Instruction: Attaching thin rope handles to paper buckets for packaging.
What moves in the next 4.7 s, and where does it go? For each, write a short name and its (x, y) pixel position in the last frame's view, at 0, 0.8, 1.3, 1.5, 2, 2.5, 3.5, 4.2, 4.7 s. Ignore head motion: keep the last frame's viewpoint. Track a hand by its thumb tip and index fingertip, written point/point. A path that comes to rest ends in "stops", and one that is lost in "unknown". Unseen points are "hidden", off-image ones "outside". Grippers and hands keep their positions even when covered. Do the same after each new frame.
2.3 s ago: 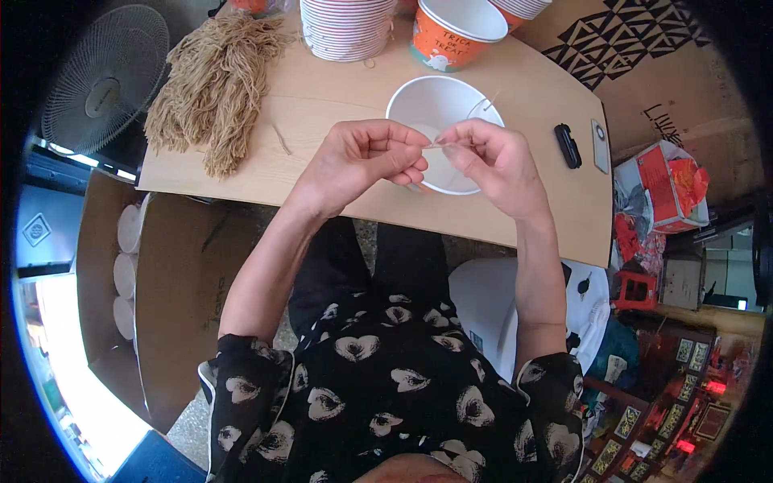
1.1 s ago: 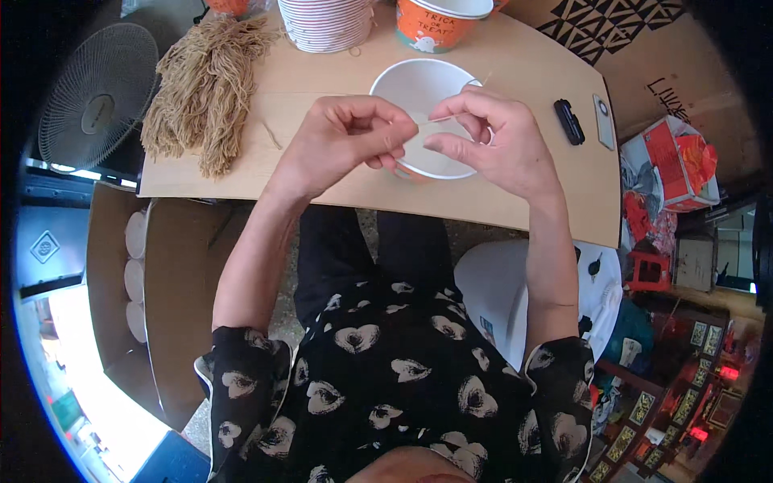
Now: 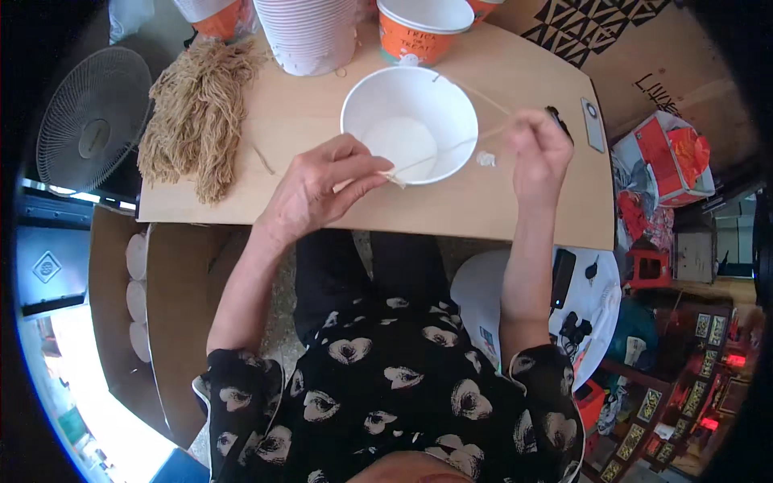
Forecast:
orange paper bucket: (408, 126) outside outside outside outside stops
orange paper bucket: (425, 14) (425, 14) (425, 14) (425, 14) (425, 14) (425, 14) (448, 18) (438, 19) outside
left hand: (374, 183)/(385, 169) outside outside outside (235, 8)/(244, 7) (245, 13)/(272, 19) (336, 82)/(333, 67) (436, 41)/(385, 5) (416, 48)/(363, 5)
right hand: (515, 122)/(507, 121) outside unknown

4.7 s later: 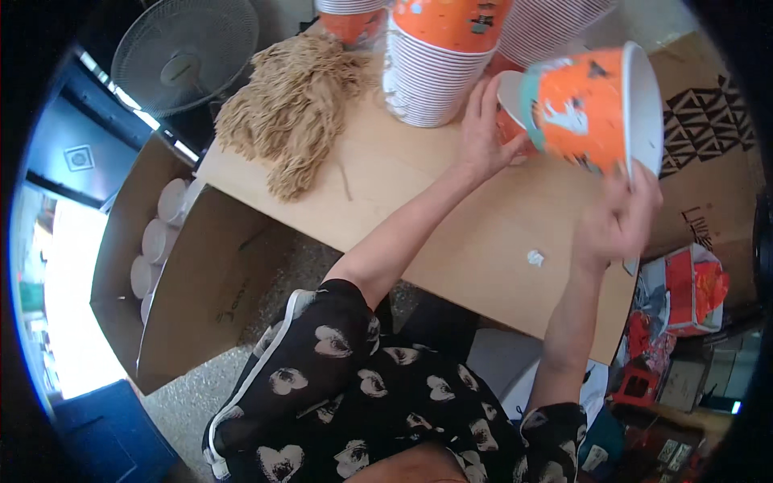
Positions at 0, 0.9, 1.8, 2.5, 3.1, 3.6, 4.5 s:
orange paper bucket: (586, 111) (456, 180) stops
thin tan rope: hidden hidden (400, 284) (386, 301) (394, 273) (405, 267) (391, 255)
left hand: (516, 140)/(489, 84) (335, 167)/(338, 164) (396, 293)/(397, 281) (421, 349)/(423, 343) (479, 283)/(482, 286) (465, 292)/(468, 295) (454, 280)/(452, 278)
right hand: (607, 166)/(612, 158) (409, 247)/(414, 240) (416, 277)/(408, 270) (437, 344)/(438, 338) (533, 261)/(539, 254) (475, 294)/(469, 284) (462, 284)/(457, 271)

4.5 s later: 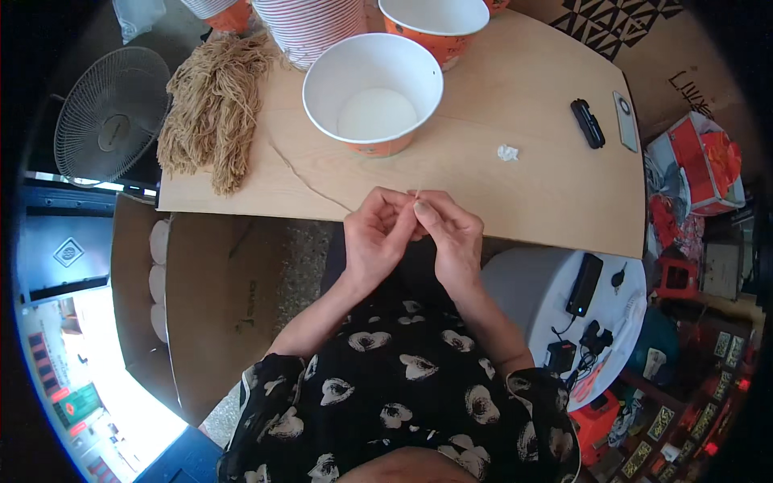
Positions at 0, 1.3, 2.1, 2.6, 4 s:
orange paper bucket: (373, 95) (375, 106) (382, 99) (333, 133) (333, 133)
thin tan rope: (333, 200) (414, 169) (413, 156) (431, 140) (449, 137)
left hand: (412, 205)/(411, 203) (388, 167)/(398, 143) (400, 138)/(412, 129) (409, 131)/(414, 128) (433, 136)/(436, 141)
right hand: (423, 206)/(415, 194) (419, 183)/(421, 189) (414, 161)/(414, 167) (443, 142)/(442, 128) (457, 129)/(452, 123)

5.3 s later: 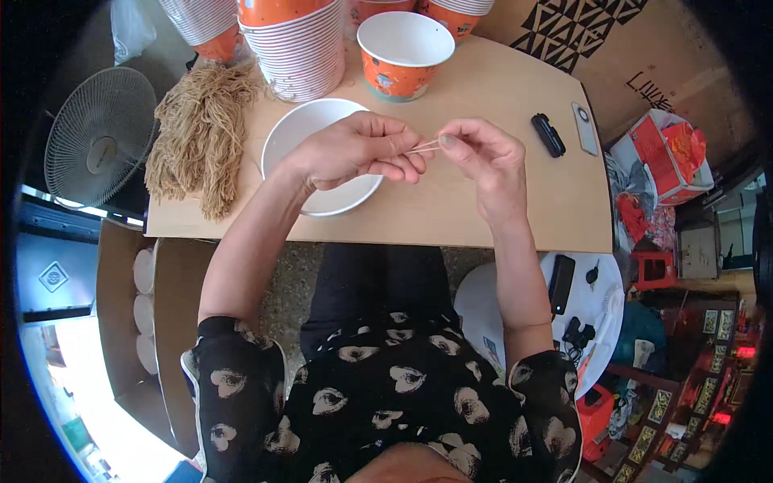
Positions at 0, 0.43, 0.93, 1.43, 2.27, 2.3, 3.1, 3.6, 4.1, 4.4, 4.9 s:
thin tan rope: (423, 147) (430, 145) (406, 153) (400, 159) (396, 151) (394, 152) (406, 164) (414, 165) (397, 167) (391, 169) (387, 171)
left hand: (416, 135)/(425, 155) (413, 145)/(420, 150) (395, 160)/(402, 147) (388, 160)/(392, 146) (381, 148)/(388, 151) (381, 149)/(389, 150) (389, 165)/(393, 154) (383, 157)/(387, 152) (381, 154)/(389, 152) (378, 154)/(385, 148) (378, 164)/(383, 156)
right hand: (446, 141)/(443, 133) (443, 142)/(442, 136) (417, 146)/(411, 142) (401, 149)/(399, 149) (405, 167)/(407, 154) (402, 168)/(405, 156) (406, 155)/(404, 157) (412, 150)/(401, 154) (399, 158)/(398, 152) (396, 164)/(395, 159) (393, 163)/(387, 157)

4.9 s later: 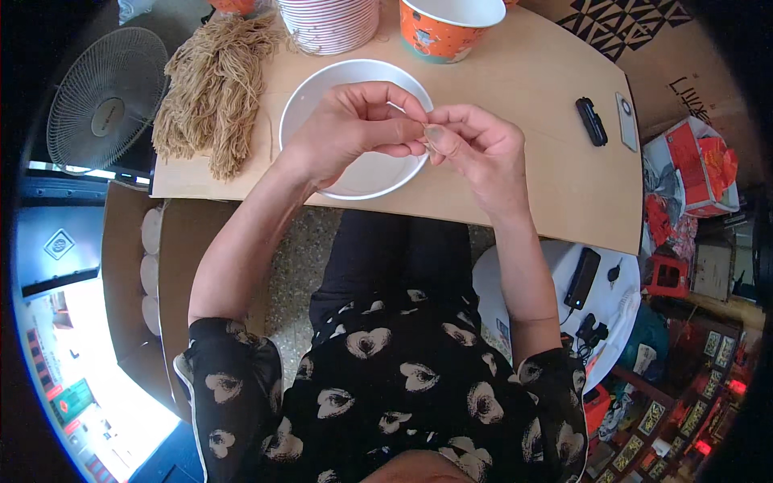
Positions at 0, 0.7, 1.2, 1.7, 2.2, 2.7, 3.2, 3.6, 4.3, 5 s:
thin tan rope: (426, 138) (435, 136) (438, 140) (444, 134) (444, 132) (450, 122) (452, 123) (452, 121) (460, 124) (475, 144)
left hand: (417, 128)/(422, 119) (424, 131)/(427, 126) (420, 135)/(429, 129) (422, 137)/(428, 129) (429, 135)/(433, 127) (430, 134)/(438, 115) (433, 126)/(441, 118) (441, 127)/(443, 130) (449, 133)/(451, 130) (455, 170)/(457, 155)
right hand: (434, 129)/(427, 121) (446, 128)/(434, 119) (445, 126)/(436, 123) (459, 118)/(445, 119) (457, 124)/(449, 122) (474, 108)/(464, 106) (465, 115)/(455, 118) (465, 112)/(465, 121) (476, 117)/(472, 123) (497, 136)/(498, 138)

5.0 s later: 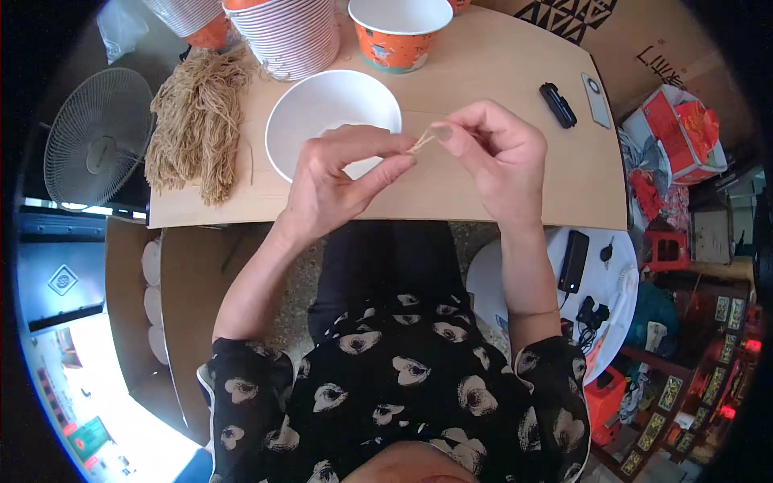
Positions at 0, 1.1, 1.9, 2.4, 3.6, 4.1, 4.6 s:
orange paper bucket: (333, 126) (361, 122) (389, 119) (348, 110) (337, 99) (311, 116) (320, 139)
thin tan rope: (423, 140) (454, 120) (477, 130) (364, 157) (341, 170) (269, 171) (249, 87)
left hand: (410, 167)/(410, 153) (386, 171)/(389, 165) (402, 179)/(398, 171) (295, 144)/(302, 133) (381, 209)/(380, 206) (257, 183)/(261, 178) (103, 158)/(108, 148)
right hand: (438, 129)/(442, 130) (509, 74)/(502, 80) (536, 94)/(532, 95) (516, 233)/(512, 233) (457, 121)/(454, 114) (380, 125)/(374, 114) (367, 177)/(371, 166)

